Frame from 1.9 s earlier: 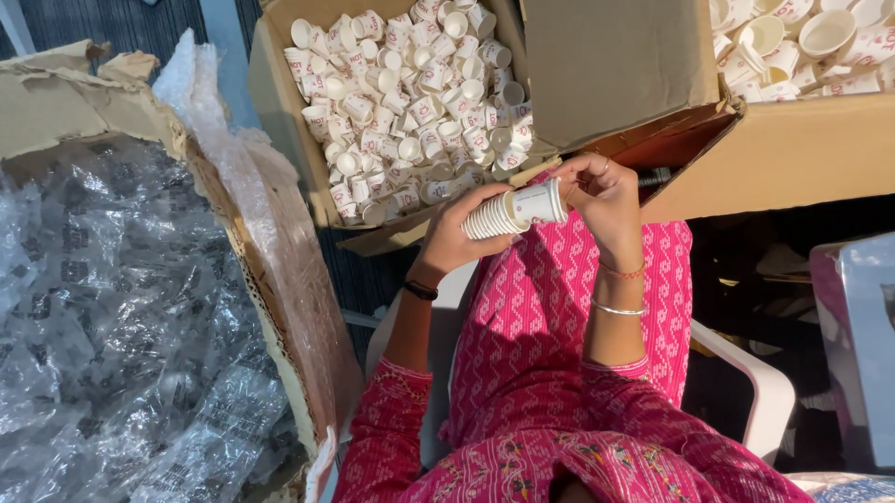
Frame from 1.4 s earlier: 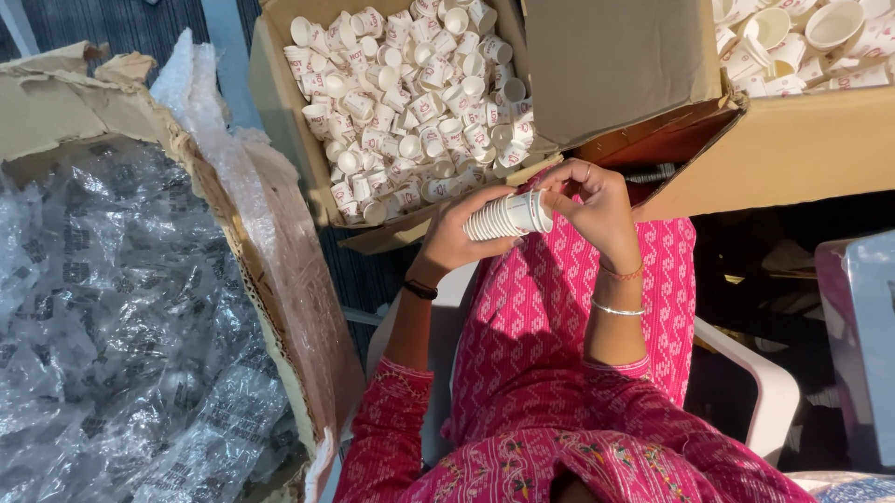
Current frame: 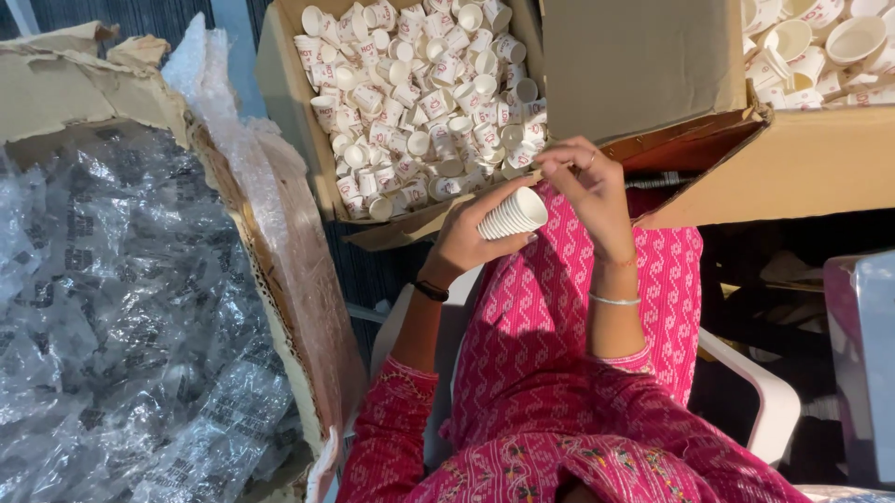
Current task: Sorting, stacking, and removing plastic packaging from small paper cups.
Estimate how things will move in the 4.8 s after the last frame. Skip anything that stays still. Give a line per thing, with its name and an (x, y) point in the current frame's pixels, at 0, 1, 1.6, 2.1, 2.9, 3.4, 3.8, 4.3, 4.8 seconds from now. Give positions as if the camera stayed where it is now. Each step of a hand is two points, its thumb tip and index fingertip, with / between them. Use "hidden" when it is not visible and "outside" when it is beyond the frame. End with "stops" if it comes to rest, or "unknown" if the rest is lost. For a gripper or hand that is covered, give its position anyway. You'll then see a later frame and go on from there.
tall stack of white paper cups: (509, 215) (494, 227) (482, 197) (504, 212) (505, 213) (507, 210) (512, 219) (505, 216) (412, 181)
few nested white cups marked HOT: hidden hidden (539, 157) (536, 199) (553, 195) (541, 193) (554, 199) (525, 199) hidden
left hand: (528, 241)/(524, 179) (503, 254)/(527, 192) (506, 208)/(486, 163) (518, 235)/(514, 185) (517, 238)/(518, 183) (516, 234)/(514, 180) (520, 244)/(526, 181) (516, 237)/(516, 172) (417, 169)/(363, 133)
right hand: (540, 171)/(532, 162) (445, 107)/(441, 105) (566, 169)/(559, 160) (551, 213)/(545, 204) (549, 218)/(560, 200) (567, 213)/(559, 199) (560, 218)/(564, 201) (549, 208)/(538, 200) (467, 156)/(475, 151)

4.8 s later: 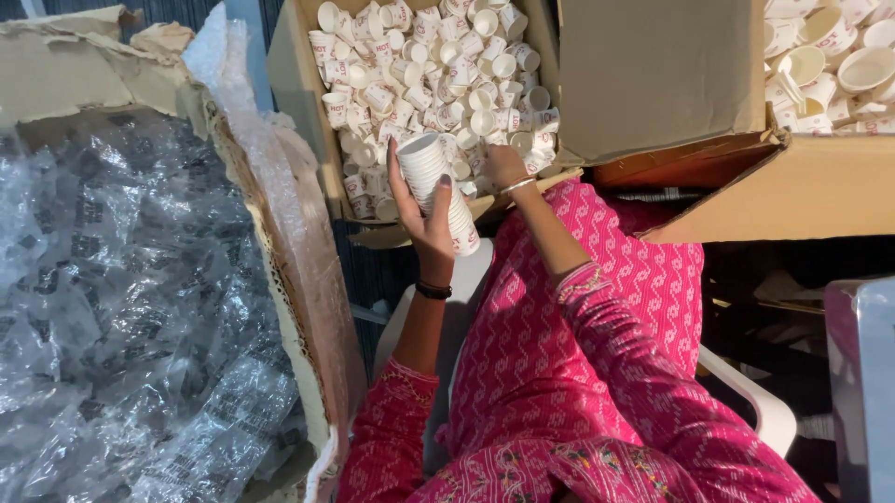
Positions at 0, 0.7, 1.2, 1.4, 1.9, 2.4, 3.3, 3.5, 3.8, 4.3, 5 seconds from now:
tall stack of white paper cups: (439, 193) (440, 187) (468, 203) (471, 199) (469, 197) (470, 201) (470, 201) (449, 196) (467, 217) (458, 228) (420, 196)
small white cup marked HOT: hidden (495, 138) (480, 126) (474, 143) hidden hidden hidden hidden hidden hidden hidden
small white cup with red print: hidden hidden hidden hidden hidden (505, 113) (479, 149) hidden hidden hidden hidden
clear plastic sleeve: hidden hidden hidden hidden hidden hidden hidden hidden hidden (141, 153) (454, 36)
left hand: (444, 181)/(392, 142) (444, 178)/(393, 136) (482, 188)/(449, 138) (486, 189)/(450, 136) (481, 191)/(446, 140) (487, 194)/(454, 141) (481, 204)/(455, 140) (462, 189)/(432, 142) (472, 171)/(461, 156) (456, 182)/(442, 161) (432, 189)/(381, 161)
right hand: (480, 164)/(488, 159) (492, 146)/(503, 131) (505, 130)/(507, 109) (499, 144)/(490, 121) (484, 169)/(494, 136) (491, 134)/(506, 110) (509, 170)/(489, 106) (387, 165)/(363, 109) (182, 236)/(162, 213) (179, 141)/(172, 131) (530, 98)/(529, 104)

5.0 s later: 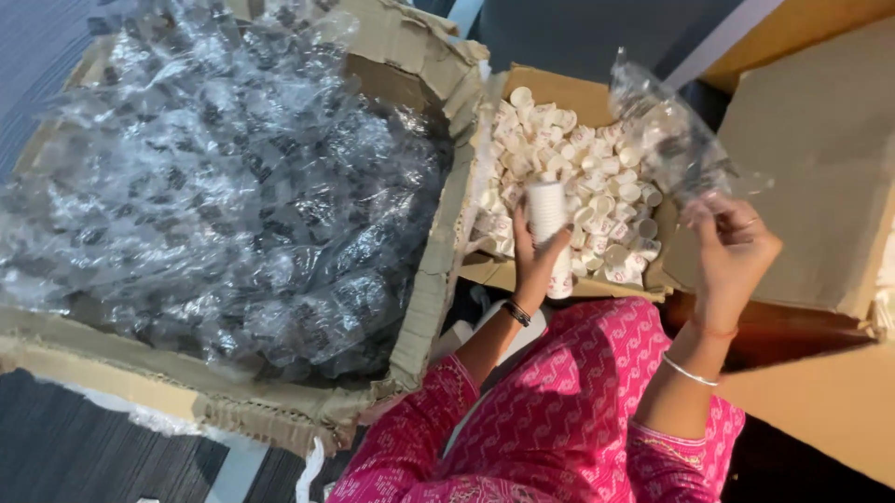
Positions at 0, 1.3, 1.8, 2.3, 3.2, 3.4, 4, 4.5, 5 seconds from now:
tall stack of white paper cups: (551, 235) (552, 222) (571, 232) (614, 249) (648, 247) (620, 263) (587, 296) (588, 304) (630, 313)
clear plastic sleeve: (671, 133) (589, 303) (606, 306) (608, 265) (656, 243) (628, 255) (591, 289) (589, 301) (630, 316)
left hand: (568, 233)/(534, 195) (566, 236)/(515, 197) (586, 253)/(554, 202) (570, 243)/(598, 202) (577, 234)/(588, 216) (606, 263)/(611, 228) (606, 287)/(610, 245) (610, 286)/(608, 258) (562, 244)/(565, 265)
right hand: (705, 200)/(702, 203) (590, 297)/(591, 287) (605, 277)/(606, 267) (625, 268)/(627, 261) (688, 247)/(694, 252) (653, 256)/(662, 255) (622, 252)/(633, 246) (626, 261)/(623, 243) (601, 294)/(651, 276)

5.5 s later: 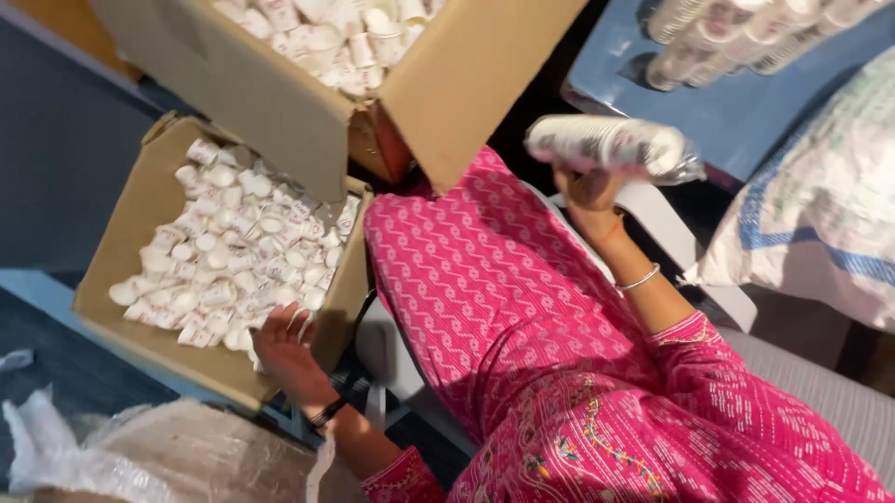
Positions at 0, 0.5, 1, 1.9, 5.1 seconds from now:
tall stack of white paper cups: (608, 145) (762, 74) hidden hidden hidden
clear plastic sleeve: (618, 148) (766, 74) hidden hidden hidden
left hand: (251, 332)/(280, 306) (285, 310)/(296, 298) (234, 342)/(216, 345) (187, 460)/(162, 463) (257, 362)/(255, 366)
right hand: (557, 166)/(564, 148) (705, 102)/(762, 94) (361, 245)/(391, 211) outside unknown

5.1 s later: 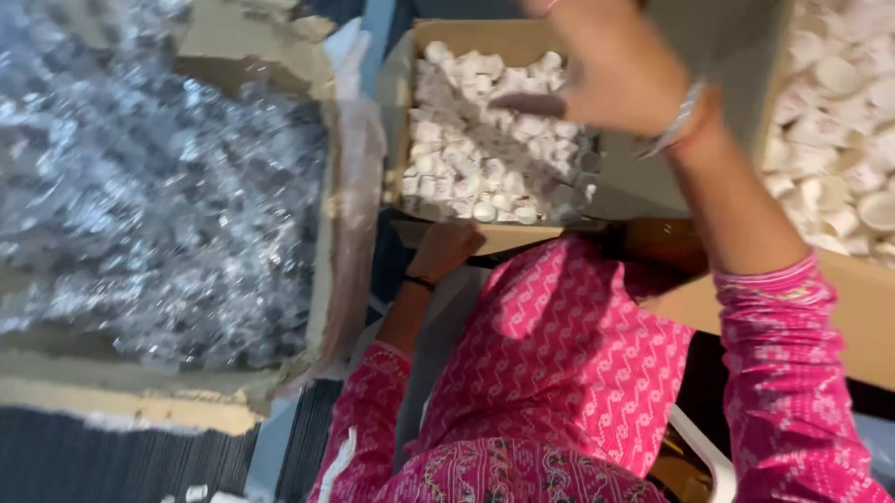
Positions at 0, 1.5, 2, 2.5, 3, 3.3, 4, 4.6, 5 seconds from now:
bunch of clear plastic sleeves: hidden (622, 44) (760, 107) (888, 165) outside stops
left hand: (482, 237)/(473, 235) (510, 241)/(501, 237) (502, 246)/(496, 235) (499, 253)/(497, 242) (515, 256)/(508, 252) (508, 232)/(502, 234) (517, 210)/(527, 210) (517, 211)/(519, 211) (500, 223)/(506, 230)

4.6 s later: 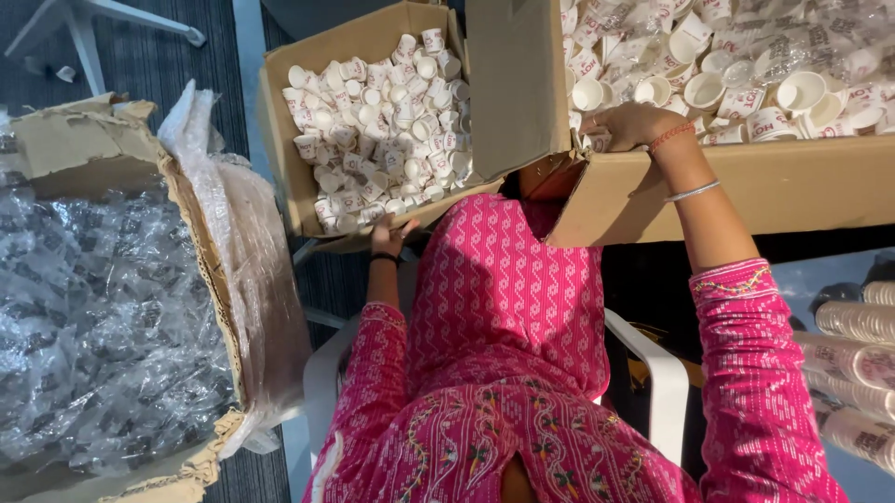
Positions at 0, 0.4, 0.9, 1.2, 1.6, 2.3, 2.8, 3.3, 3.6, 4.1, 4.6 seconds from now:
white paper cup with red lettering: hidden (593, 107) (610, 95) (614, 120) (647, 102) (668, 86) (638, 99) (545, 180) (429, 221) (382, 250) (386, 259)
small white paper cup: hidden hidden hidden hidden (584, 107) (595, 105) (607, 103) (536, 186) (426, 227) (375, 263) (372, 272)
left hand: (390, 200)/(397, 197) (382, 216)/(395, 219) (485, 157)/(492, 130) (579, 121)/(628, 58) (604, 126)/(587, 83) (597, 123)/(604, 57) (603, 130)/(628, 55) (533, 201)/(544, 148) (444, 229)/(416, 181) (396, 270)/(365, 226) (399, 283)/(366, 231)
right hand: (602, 162)/(581, 129) (589, 136)/(583, 86) (607, 117)/(596, 71) (610, 137)/(600, 98) (628, 108)/(647, 82) (672, 80)/(672, 89) (630, 121)/(636, 116) (528, 207)/(533, 197) (429, 242)/(430, 235) (386, 271)/(391, 264) (384, 286)/(397, 275)

